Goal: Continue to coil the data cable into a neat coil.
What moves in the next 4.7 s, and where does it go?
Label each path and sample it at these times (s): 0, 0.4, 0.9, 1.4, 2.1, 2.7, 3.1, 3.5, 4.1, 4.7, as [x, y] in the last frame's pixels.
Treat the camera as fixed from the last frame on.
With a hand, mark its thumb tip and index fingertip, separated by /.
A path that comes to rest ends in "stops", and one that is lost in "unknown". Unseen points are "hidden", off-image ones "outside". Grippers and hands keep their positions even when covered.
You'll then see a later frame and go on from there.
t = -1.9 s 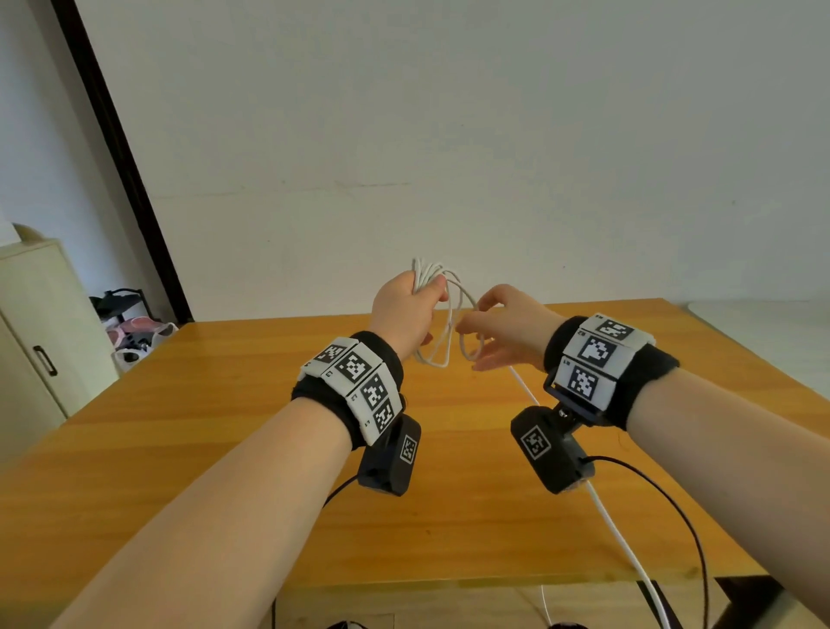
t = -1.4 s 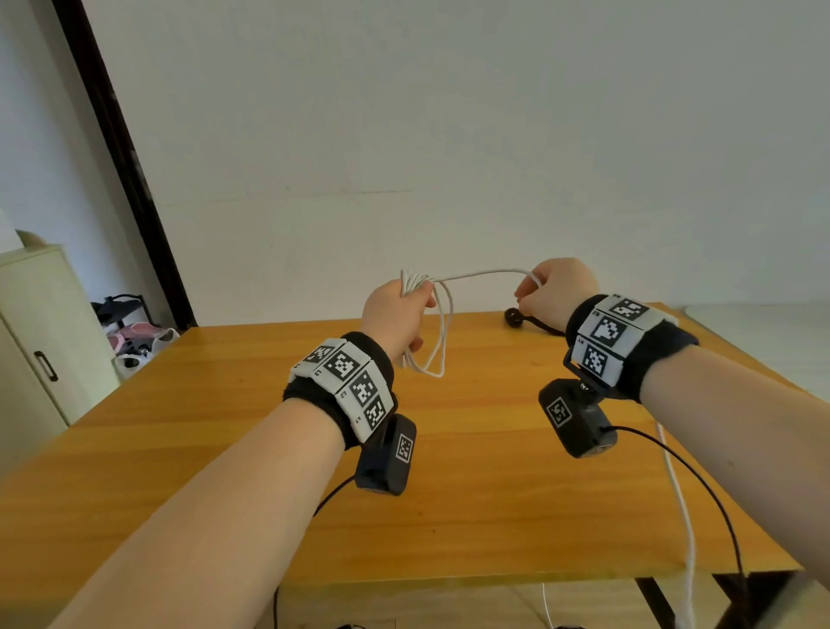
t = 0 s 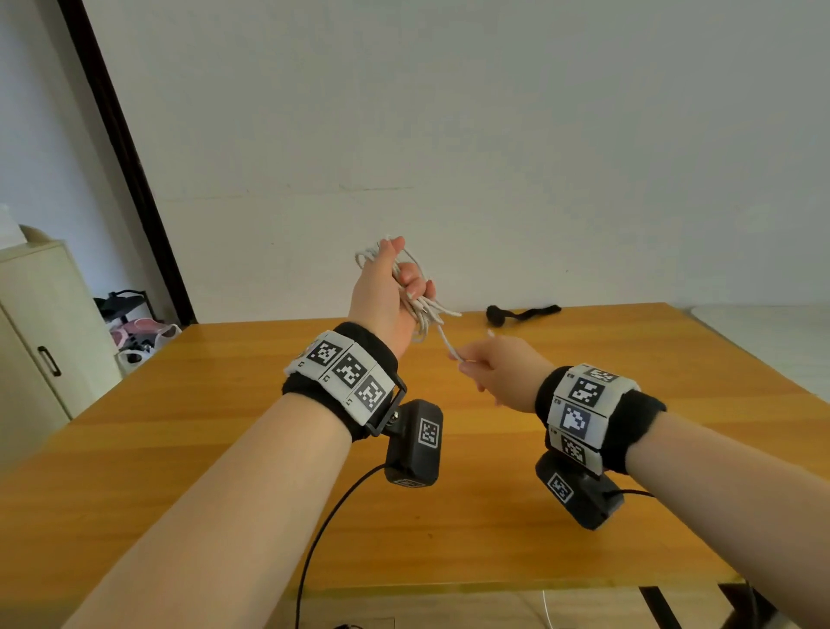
white data cable: [409, 296] [397, 273] [395, 279] [411, 285] [470, 342] [472, 320] [471, 296] [475, 295] [485, 309] [487, 311]
left hand: [389, 243]/[411, 241] [429, 271]/[431, 252] [441, 285]/[443, 275] [448, 294]/[455, 286] [470, 290]/[463, 321] [446, 258]/[447, 287] [436, 247]/[439, 277] [448, 273]/[449, 298] [464, 277]/[462, 275] [448, 248]/[456, 282]
right hand: [461, 359]/[450, 360] [466, 352]/[449, 353] [464, 333]/[464, 339] [474, 286]/[485, 283] [479, 265]/[485, 275] [497, 247]/[466, 285] [480, 271]/[476, 260] [488, 254]/[476, 248] [476, 263]/[462, 258] [479, 264]/[470, 257]

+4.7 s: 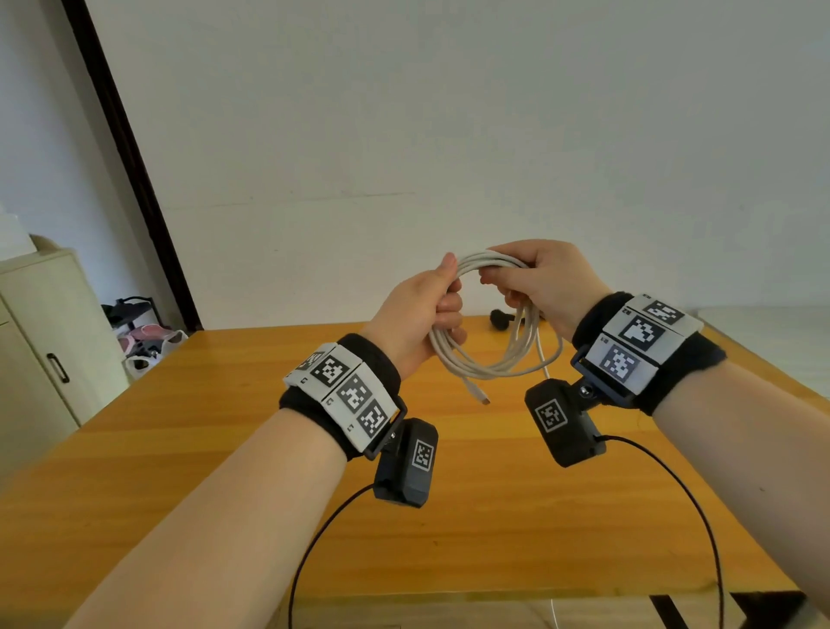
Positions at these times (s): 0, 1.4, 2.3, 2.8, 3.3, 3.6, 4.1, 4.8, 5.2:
white data cable: [490, 316] [462, 296] [457, 290] [471, 290] [475, 289] [470, 302] [477, 324] [479, 327] [495, 326]
left hand: [451, 254]/[459, 288] [404, 242]/[417, 275] [417, 247]/[420, 272] [431, 251]/[437, 277] [418, 246]/[435, 275] [428, 245]/[428, 279] [450, 257]/[445, 291] [439, 236]/[438, 285] [439, 227]/[457, 282]
right hand: [481, 270]/[473, 263] [497, 304]/[487, 308] [481, 285]/[482, 286] [538, 237]/[498, 273] [516, 237]/[501, 279] [502, 267]/[484, 309] [475, 256]/[467, 282] [466, 273]/[470, 273] [489, 239]/[481, 279]

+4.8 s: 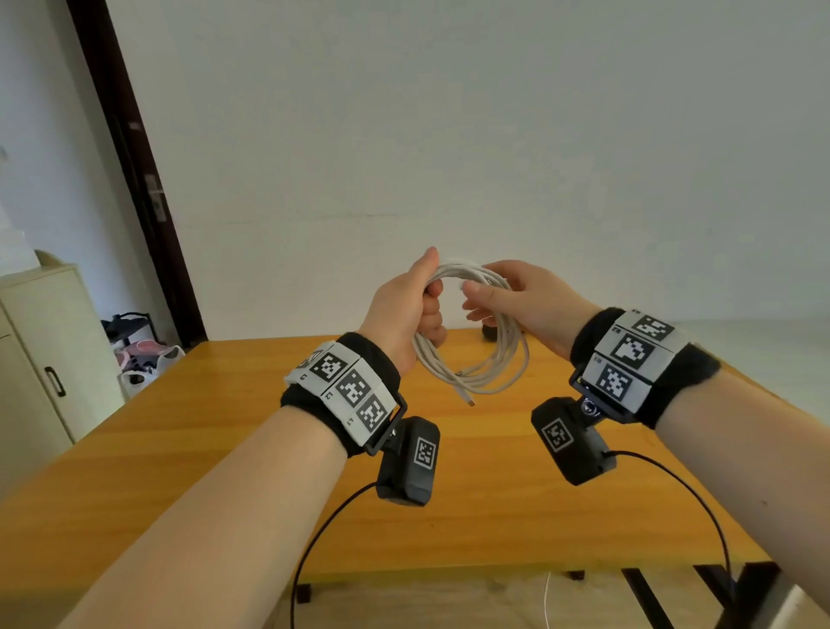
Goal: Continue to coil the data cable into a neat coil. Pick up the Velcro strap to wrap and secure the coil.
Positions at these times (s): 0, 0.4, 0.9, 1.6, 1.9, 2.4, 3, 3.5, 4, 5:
white data cable: [471, 328] [484, 326] [494, 305] [480, 297] [456, 309] [445, 319] [459, 342] [469, 352] [458, 338] [448, 335]
black Velcro strap: [490, 332] [490, 332] [490, 332] [490, 332] [503, 323] [483, 310] [497, 328] [496, 336] [485, 338] [459, 350]
left hand: [435, 249]/[435, 291] [436, 241]/[451, 288] [455, 247]/[478, 268] [457, 248]/[466, 265] [438, 264]/[445, 279] [426, 276]/[435, 291] [454, 269]/[451, 302] [458, 287]/[456, 307] [432, 301]/[436, 307] [445, 297]/[446, 304]
right hand: [459, 281]/[462, 283] [479, 252]/[471, 285] [496, 239]/[497, 272] [510, 238]/[483, 281] [489, 298]/[483, 324] [482, 305]/[481, 293] [482, 297]/[466, 294] [475, 305]/[453, 304] [453, 310]/[464, 329] [446, 307]/[446, 306]

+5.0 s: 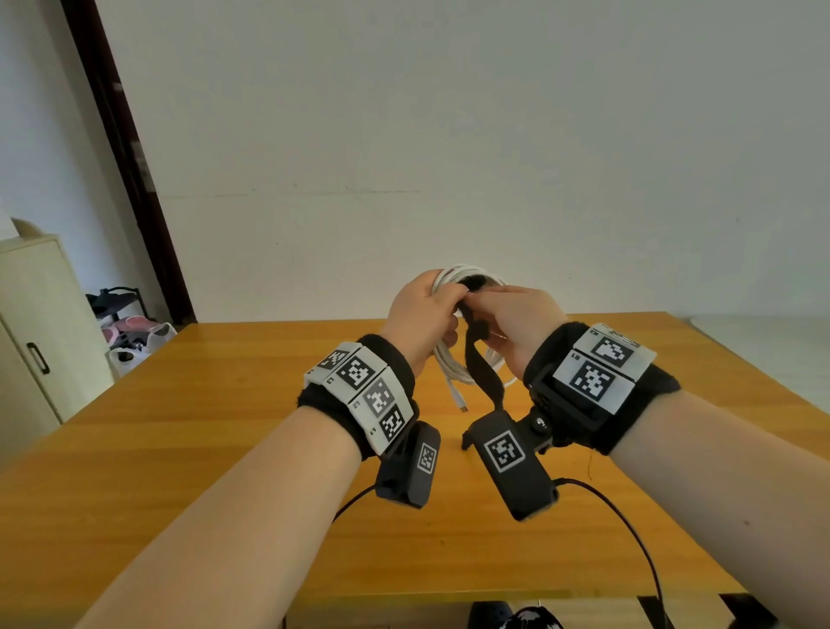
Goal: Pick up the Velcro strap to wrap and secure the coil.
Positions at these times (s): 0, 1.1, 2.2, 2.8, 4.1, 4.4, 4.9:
white data cable: [464, 331] [465, 331] [476, 335] [469, 326] [488, 356] [492, 346] [490, 337]
black Velcro strap: [476, 348] [477, 335] [508, 331] [504, 334] [510, 265] [514, 276] [481, 292]
left hand: [462, 288]/[464, 296] [461, 270]/[457, 292] [468, 271]/[487, 270] [458, 257]/[463, 271] [491, 287]/[501, 285] [501, 275]/[494, 258] [486, 267]/[475, 279]
right hand: [463, 298]/[462, 297] [483, 287]/[468, 274] [493, 268]/[483, 286] [471, 321]/[481, 324] [514, 238]/[508, 237] [493, 273]/[486, 271] [503, 247]/[515, 236]

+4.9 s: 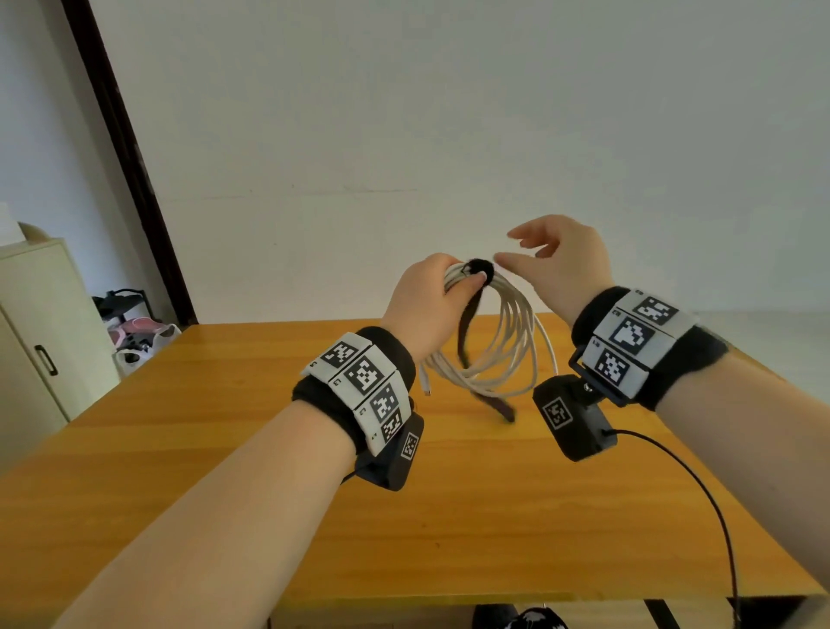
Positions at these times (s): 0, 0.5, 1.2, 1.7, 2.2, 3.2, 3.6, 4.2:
white data cable: [485, 337] [470, 329] [471, 346] [476, 342] [471, 338] [465, 332] [464, 346] [470, 349]
black Velcro strap: [475, 292] [470, 293] [493, 280] [499, 272] [479, 287] [471, 283] [480, 281] [486, 279]
left hand: [480, 267]/[469, 279] [458, 258]/[450, 257] [463, 279]/[472, 277] [494, 286]/[481, 263] [477, 279]/[473, 263] [449, 267]/[452, 274] [448, 283]/[451, 291] [487, 293]/[478, 296]
right hand: [498, 245]/[510, 235] [458, 298]/[471, 279] [507, 258]/[501, 266] [486, 255]/[483, 261] [497, 249]/[510, 254] [476, 293]/[476, 291] [502, 253]/[494, 254] [481, 264]/[481, 265]

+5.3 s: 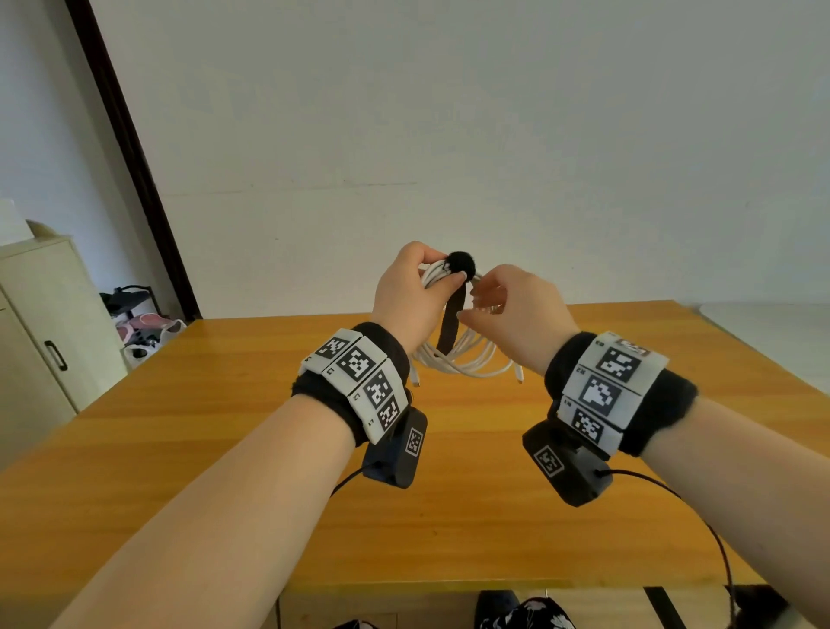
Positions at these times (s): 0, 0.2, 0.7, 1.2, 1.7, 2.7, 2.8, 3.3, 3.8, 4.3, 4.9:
white data cable: [467, 329] [459, 330] [465, 330] [464, 338] [474, 340] [473, 335] [477, 332] [459, 324] [471, 332] [496, 318] [490, 307]
black Velcro strap: [459, 278] [462, 279] [467, 274] [480, 278] [487, 275] [478, 275] [474, 274] [464, 261] [475, 269] [489, 254] [470, 239]
left hand: [458, 264]/[446, 256] [461, 264]/[446, 257] [457, 261]/[444, 256] [463, 277]/[456, 274] [482, 276]/[470, 267] [477, 284]/[468, 269] [472, 278]/[463, 266] [465, 259]/[449, 260] [465, 262]/[467, 269] [474, 254]/[476, 255] [453, 250]/[460, 244]
right hand: [460, 306]/[471, 288] [447, 313]/[474, 287] [473, 300]/[470, 273] [500, 256]/[492, 257] [482, 248]/[492, 252] [489, 253]/[480, 256] [491, 252]/[487, 258] [463, 313]/[471, 276] [488, 267]/[494, 268] [498, 245]/[486, 236] [539, 267]/[509, 311]

